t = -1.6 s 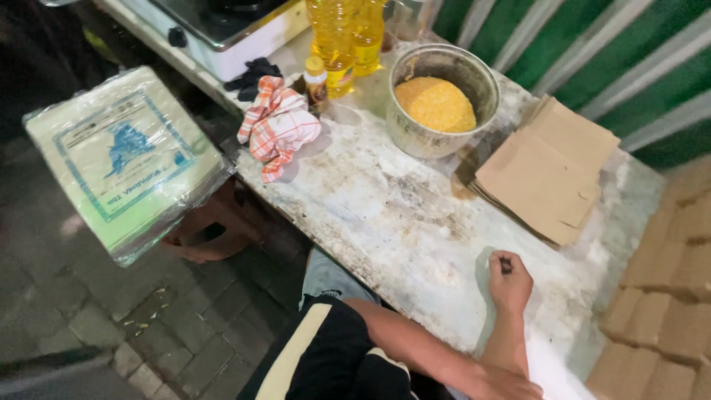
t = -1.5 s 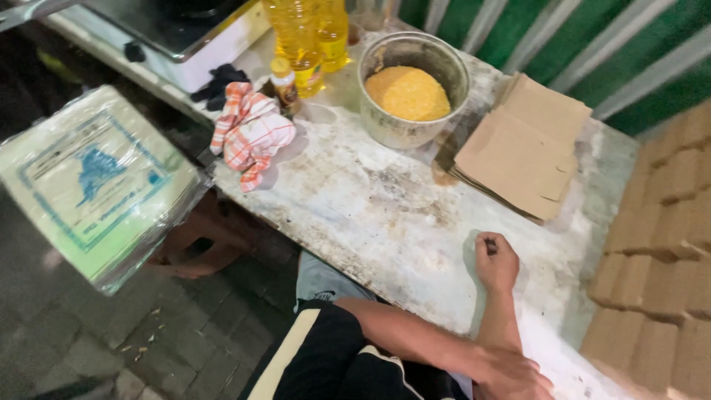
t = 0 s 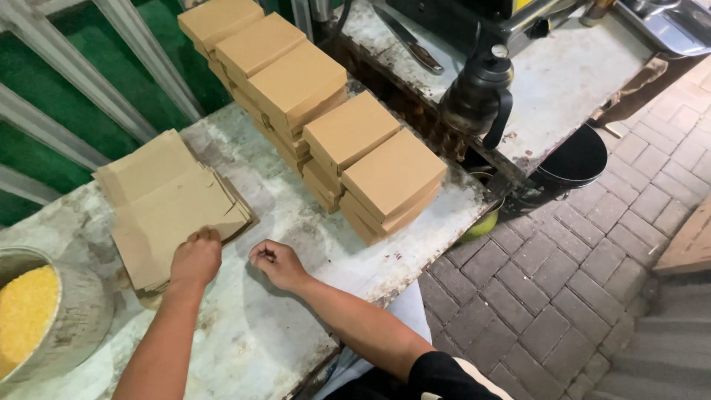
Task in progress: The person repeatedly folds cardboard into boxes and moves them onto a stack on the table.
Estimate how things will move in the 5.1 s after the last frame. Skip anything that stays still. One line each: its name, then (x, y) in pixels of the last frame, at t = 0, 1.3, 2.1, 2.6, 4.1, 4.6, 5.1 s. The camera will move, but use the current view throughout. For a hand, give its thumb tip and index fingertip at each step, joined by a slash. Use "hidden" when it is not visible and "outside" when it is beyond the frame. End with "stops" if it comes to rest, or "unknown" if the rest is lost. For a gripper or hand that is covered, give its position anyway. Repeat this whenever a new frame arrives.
brown cardboard box blank: (169, 209) (176, 290) (161, 281) (162, 284) (172, 278) (179, 250) (171, 258)
left hand: (213, 247)/(211, 235) (258, 322)/(256, 325) (239, 299)/(244, 303) (238, 301)/(247, 305) (242, 298)/(236, 294) (200, 314)/(163, 308) (197, 312)/(206, 313)
right hand: (253, 260)/(251, 257) (244, 271)/(244, 270) (248, 286)/(238, 271) (246, 295)/(252, 293) (245, 302)/(252, 293) (268, 259)/(258, 250) (235, 309)/(243, 306)

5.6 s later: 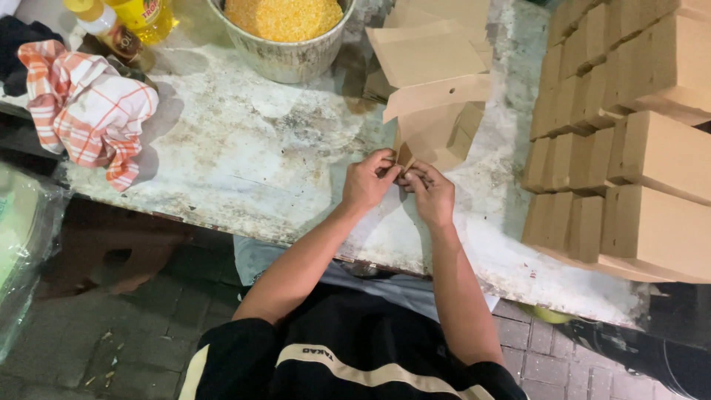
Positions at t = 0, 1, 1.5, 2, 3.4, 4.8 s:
brown cardboard box blank: (431, 98) (430, 112) (407, 126) (396, 129) (416, 136) (460, 220)
left hand: (400, 167)/(395, 154) (369, 154)/(367, 156) (433, 152)/(424, 129) (422, 156)/(422, 151) (401, 153)/(398, 145) (429, 189)/(430, 188)
right hand: (408, 175)/(412, 164) (455, 175)/(473, 188) (422, 181)/(443, 141) (437, 181)/(427, 166) (427, 173)/(428, 166) (426, 194)/(428, 209)

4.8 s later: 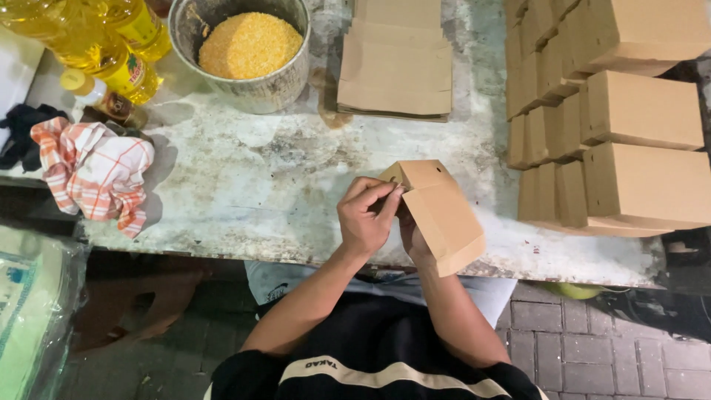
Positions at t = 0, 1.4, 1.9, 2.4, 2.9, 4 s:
brown cardboard box blank: (433, 211) (432, 218) (438, 225) (434, 216) (428, 226) (407, 186)
left hand: (398, 188)/(398, 186) (393, 200)/(390, 202) (399, 205)/(400, 209) (397, 220)/(389, 187) (411, 223)/(421, 208) (378, 174)/(359, 146)
right hand: (399, 193)/(404, 206) (447, 214)/(454, 220) (452, 219)/(459, 224) (458, 221)/(467, 224) (444, 210)/(457, 213) (439, 193)/(460, 177)

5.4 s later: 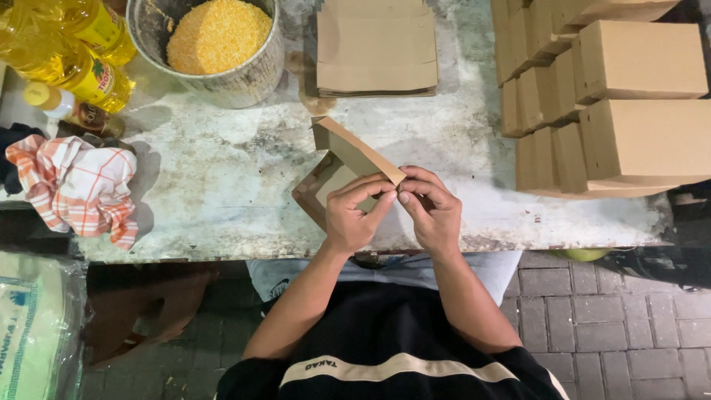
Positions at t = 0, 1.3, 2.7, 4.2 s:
brown cardboard box blank: (347, 172) (409, 159) (373, 167) (398, 164)
left hand: (395, 188)/(397, 187) (388, 183)/(389, 177) (315, 167)/(310, 152) (383, 204)/(404, 196)
right hand: (400, 192)/(402, 188) (399, 179)/(406, 177) (431, 190)/(457, 170) (433, 175)/(467, 148)

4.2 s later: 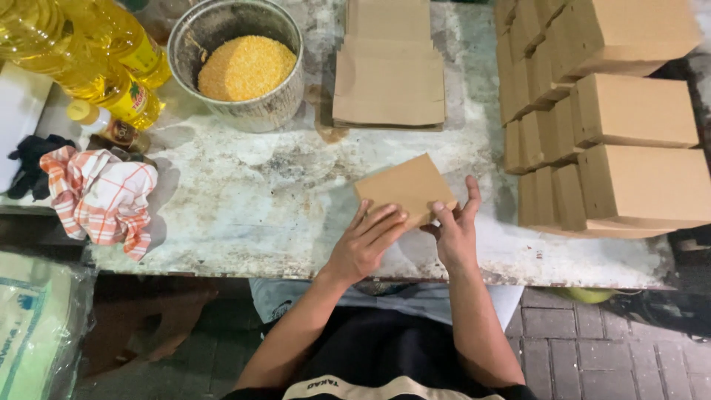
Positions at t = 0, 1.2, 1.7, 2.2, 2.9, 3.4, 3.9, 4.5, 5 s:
brown cardboard box blank: (405, 192) (654, 96) stops
brown cardboard box blank: (389, 62) (389, 62) (391, 63) (393, 63) (377, 139) (372, 131) stops
left hand: (390, 229)/(411, 222) (363, 213)/(360, 196) (415, 121)/(413, 109) (408, 108)/(403, 115) (400, 211)/(407, 211) (396, 209)/(391, 215) (390, 195)/(394, 196) (394, 196)/(398, 191) (390, 189)/(396, 184)
right hand: (439, 204)/(472, 182) outside (433, 184)/(431, 184) (440, 179)/(438, 178) (421, 189)/(420, 180) (415, 185)/(418, 182) (401, 191)/(409, 189) (401, 191)/(409, 191) (395, 195)/(397, 191)

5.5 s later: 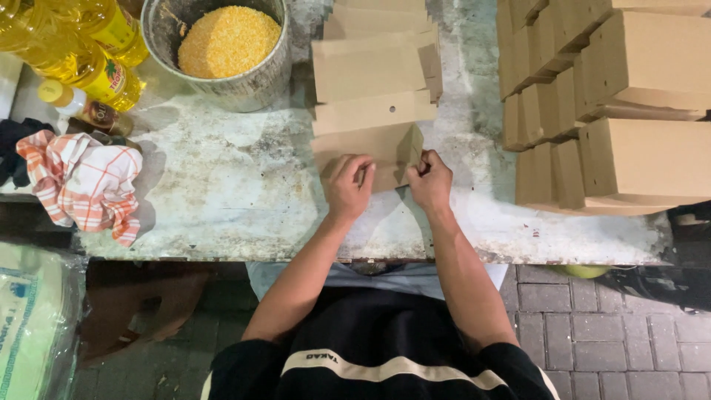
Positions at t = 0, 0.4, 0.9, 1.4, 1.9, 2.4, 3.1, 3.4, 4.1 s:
brown cardboard box blank: (370, 113) (368, 113) (382, 105) (383, 105) (404, 106) (384, 123) (368, 136) (369, 135) (374, 143)
left hand: (370, 162)/(370, 159) (344, 166)/(345, 165) (363, 171)/(360, 168) (380, 174)/(367, 155) (388, 176)/(377, 163) (338, 175)/(338, 167) (411, 137)/(405, 129) (389, 139)/(390, 137) (406, 169)/(407, 165)
right hand: (412, 168)/(421, 169) (418, 161)/(433, 148) (397, 170)/(400, 172) (391, 177)/(390, 168) (393, 181)/(383, 167) (421, 158)/(448, 148) (408, 173)/(423, 141) (411, 171)/(414, 166) (417, 163)/(416, 166)

